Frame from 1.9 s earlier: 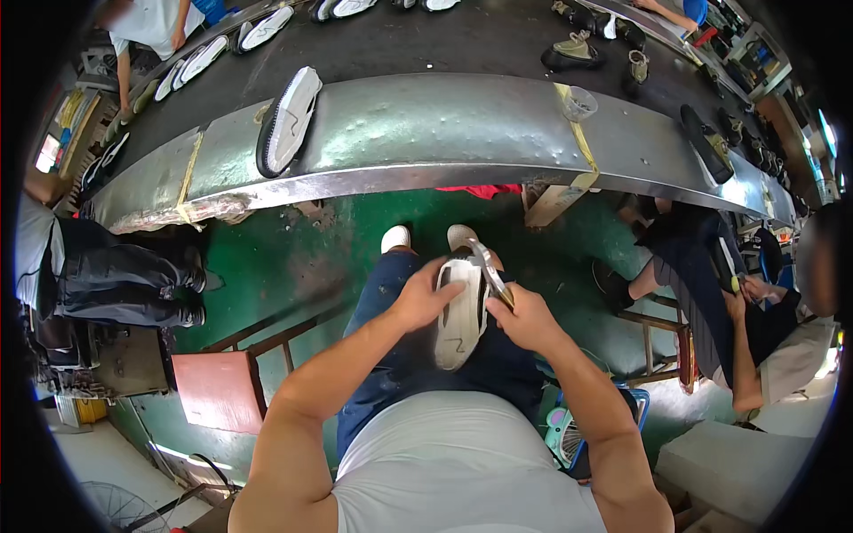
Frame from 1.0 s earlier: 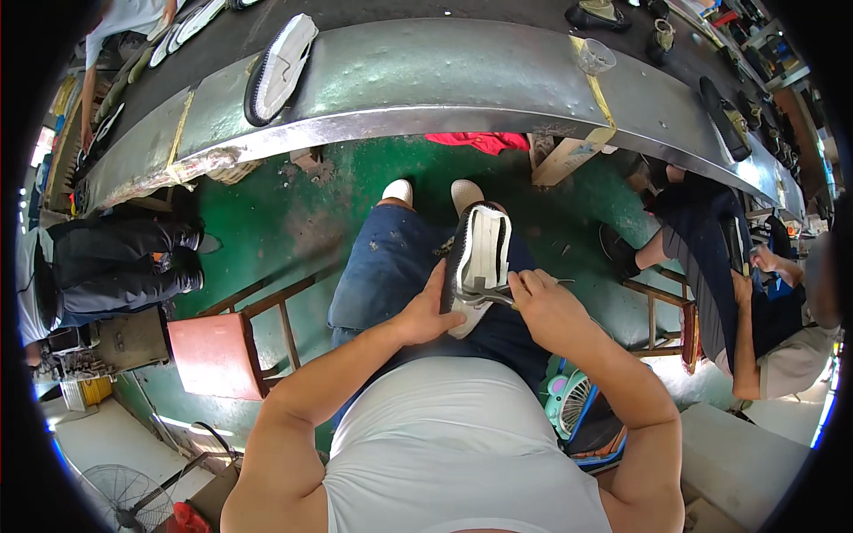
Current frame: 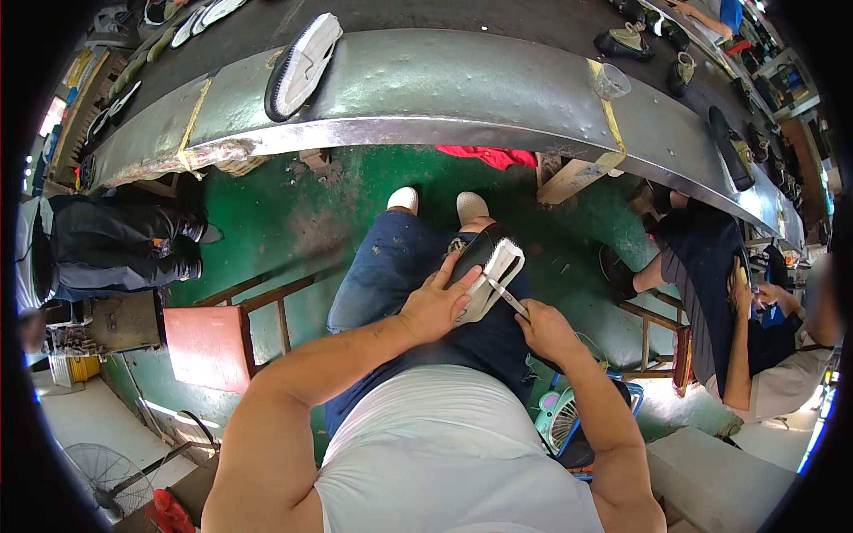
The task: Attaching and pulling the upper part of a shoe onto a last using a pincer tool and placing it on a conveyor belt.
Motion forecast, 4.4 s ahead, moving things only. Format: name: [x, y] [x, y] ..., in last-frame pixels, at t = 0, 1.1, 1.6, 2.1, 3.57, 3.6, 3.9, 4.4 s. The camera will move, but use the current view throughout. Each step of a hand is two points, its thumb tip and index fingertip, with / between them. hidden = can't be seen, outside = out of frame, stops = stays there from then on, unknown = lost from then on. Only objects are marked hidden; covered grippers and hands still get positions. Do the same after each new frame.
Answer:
metal lasting pincers: [507, 296] [522, 296] [518, 302] [492, 294] [487, 319] [483, 320] [478, 325] [506, 314]
black and olive shoe on a last: [485, 273] [478, 269] [475, 283] [476, 284] [466, 283] [466, 283] [462, 283] [470, 283]
left hand: [466, 296]/[476, 265] [433, 308]/[443, 243] [466, 294]/[461, 255] [458, 282]/[455, 266] [477, 272]/[472, 262] [479, 272]/[474, 262] [471, 271]/[464, 262] [462, 310]/[440, 271]
right hand: [519, 314]/[525, 304] [512, 325]/[514, 318] [524, 333]/[523, 313] [502, 325]/[515, 319] [508, 335]/[511, 323] [503, 341]/[504, 321] [492, 341]/[496, 328] [507, 355]/[516, 358]

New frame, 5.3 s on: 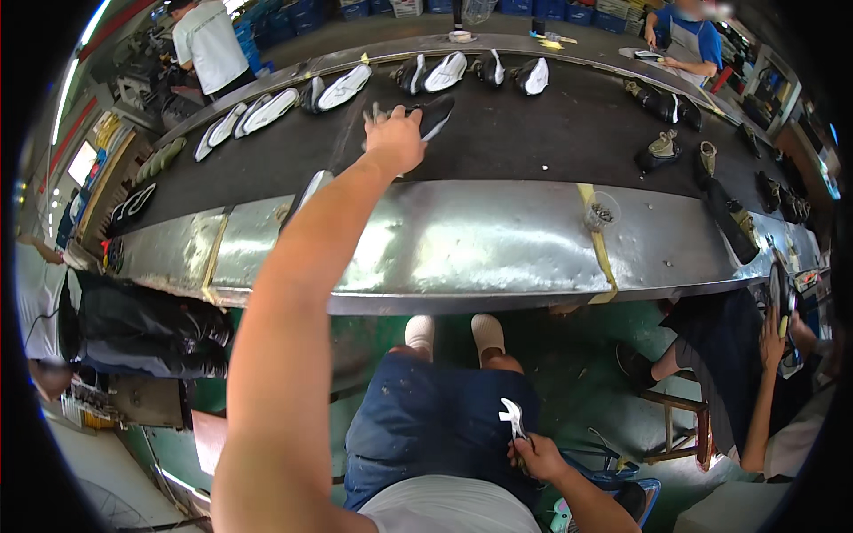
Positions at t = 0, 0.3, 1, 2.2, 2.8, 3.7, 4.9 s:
metal lasting pincers: [517, 426] [522, 424] [511, 438] [491, 436] [483, 414] [486, 430] [506, 387]
black and olive shoe on a last: [421, 123] [418, 134] [458, 237] stops
black and olive shoe on a last: [312, 193] [312, 193] [447, 425] [461, 422] [458, 416] [458, 422] [465, 415]
left hand: [421, 144]/[409, 110] [392, 140]/[386, 128] [454, 430]/[448, 374] [457, 402]/[460, 374] [436, 401]/[459, 367] [463, 403]/[466, 378] [465, 414]/[464, 390]
right hand: [516, 441]/[512, 449] [521, 437]/[514, 446] [505, 462]/[507, 459] [489, 462]/[482, 455] [482, 436]/[490, 436] [497, 457]/[507, 450] [475, 422]/[499, 406]

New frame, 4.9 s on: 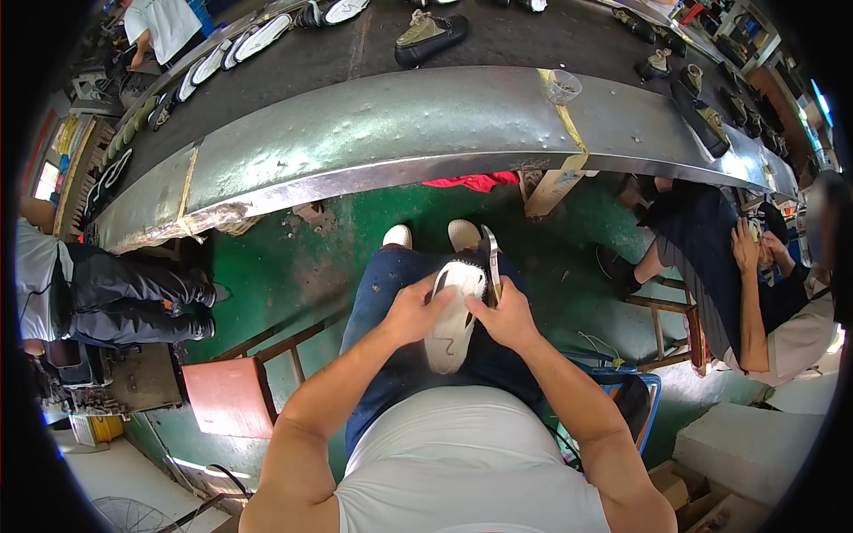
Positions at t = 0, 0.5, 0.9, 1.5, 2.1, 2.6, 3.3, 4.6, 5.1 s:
metal lasting pincers: [492, 264] [518, 286] [485, 333] [478, 337] [463, 337] [478, 309] [475, 282] [503, 325] [488, 307]
black and olive shoe on a last: [453, 313] [466, 309] [470, 312] [476, 308] [461, 305] [467, 305] stops
left hand: [453, 294]/[450, 273] [451, 327]/[461, 287] [462, 348]/[447, 301] [463, 354]/[443, 298] [422, 299]/[437, 301] [441, 305]/[441, 290] [457, 324]/[450, 288] [450, 311]/[444, 299] [451, 291]/[448, 292]
right hand: [465, 303]/[487, 288] [505, 314]/[508, 314] [504, 344]/[503, 319] [499, 352]/[503, 339] [475, 355]/[481, 344] [494, 327]/[498, 311] [483, 296]/[500, 296] [518, 354]/[513, 332] [506, 327]/[512, 319]

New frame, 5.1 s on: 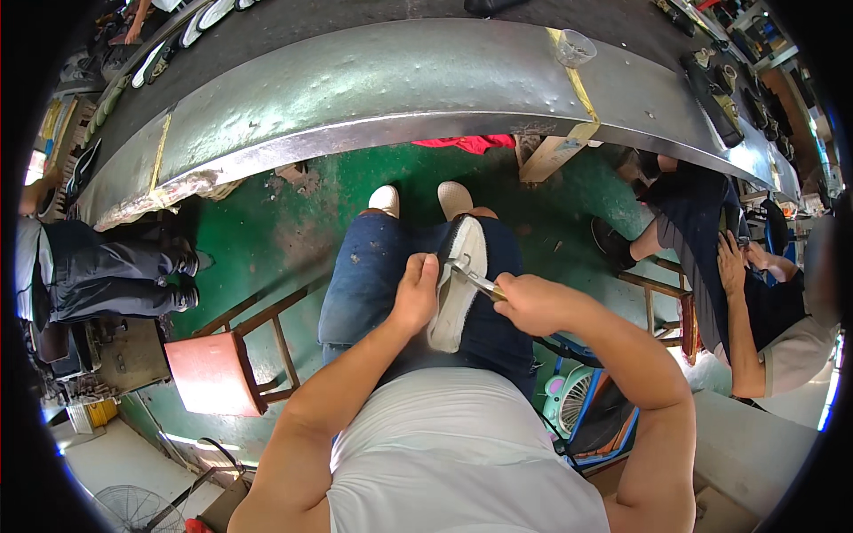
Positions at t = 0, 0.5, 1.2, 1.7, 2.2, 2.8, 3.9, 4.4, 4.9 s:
metal lasting pincers: [480, 282] [488, 302] [511, 282] [496, 329] [487, 304] [519, 301] [511, 273] [485, 271] [483, 276]
black and olive shoe on a last: [493, 5] [493, 5] [493, 5] [493, 5] [493, 5] [493, 5] [493, 5] outside outside
black and olive shoe on a last: [457, 282] [456, 282] [456, 283] [472, 284] [466, 281] [436, 126] outside outside outside
left hand: [440, 263]/[437, 263] [460, 263]/[449, 244] [472, 271]/[453, 248] [466, 303]/[443, 256] [461, 309]/[430, 259] [400, 124]/[468, 128] outside [567, 17]/[550, 4] outside
right hand: [499, 305]/[505, 297] [492, 322]/[478, 321] [515, 302]/[525, 312] [510, 348]/[519, 340] [495, 318]/[507, 314] [516, 318]/[519, 326] [515, 279]/[509, 293] [496, 277]/[514, 276] [512, 68]/[554, 20]

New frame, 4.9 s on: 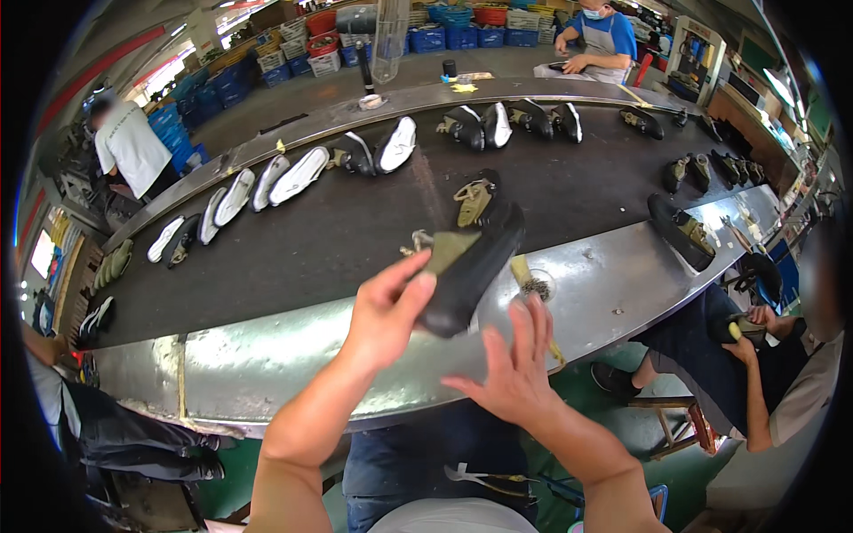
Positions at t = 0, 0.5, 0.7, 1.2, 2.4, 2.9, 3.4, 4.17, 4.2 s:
metal lasting pincers: [482, 478] [482, 478] [482, 478] [482, 478] [482, 478] [482, 478] [482, 478] [506, 481] [508, 479]
black and olive shoe on a last: [467, 269] [437, 422] [470, 438] [481, 444] [471, 205] stops
black shoe with white underside: [396, 144] [396, 144] [396, 144] [396, 144] [418, 139] [369, 219] [292, 388] [410, 518] [419, 519]
black shoe with white underside: [355, 152] [355, 152] [355, 152] [355, 152] [371, 146] [335, 208] [249, 353] [259, 360] [259, 360]
left hand: [431, 279]/[427, 258] [400, 374]/[467, 357] [458, 375]/[504, 374] [484, 403]/[499, 390] [414, 154]/[390, 155] [344, 234]/[323, 242] [275, 429]/[245, 397] [396, 471]/[382, 438] [410, 480]/[395, 449]
right hand: [456, 366]/[484, 318] [462, 450]/[468, 366] [482, 435]/[491, 375] [482, 442]/[502, 397] [567, 307]/[595, 272] [563, 298]/[590, 265] [507, 443]/[514, 435] [512, 517]/[504, 512] [511, 515]/[503, 512]

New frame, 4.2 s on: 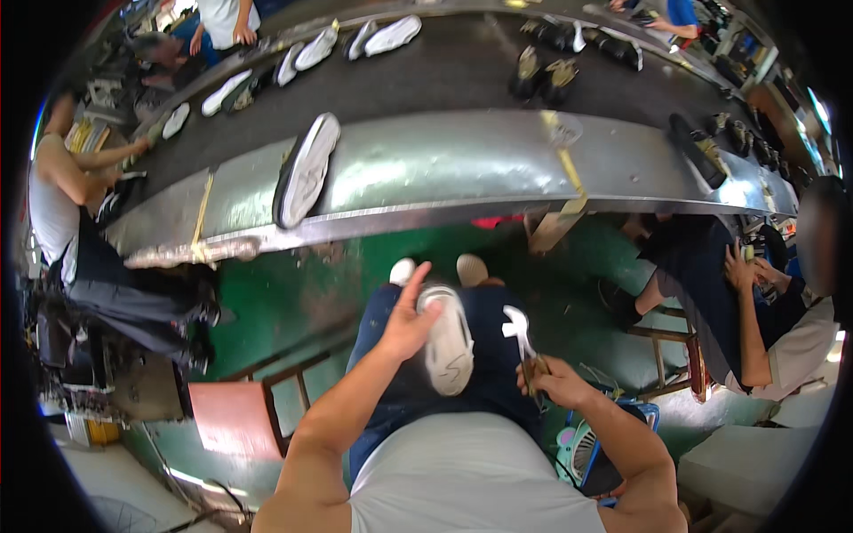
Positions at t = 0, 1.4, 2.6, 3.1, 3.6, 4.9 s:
metal lasting pincers: [524, 346] [500, 346] [508, 314] [487, 369] [483, 376] [486, 358]
black shoe with white underside: [446, 338] [451, 347] [464, 345] [468, 347] [457, 344] [460, 353]
left hand: [438, 302]/[428, 269] [455, 307]/[458, 287] [450, 358]/[458, 322] [460, 384]/[447, 340] [432, 341]/[437, 336] [462, 394]/[445, 346]
right hand: [529, 376]/[519, 373] [501, 371]/[500, 371] [495, 348]/[506, 332] [513, 378]/[509, 354] [500, 396]/[498, 372] [495, 379]/[503, 375]

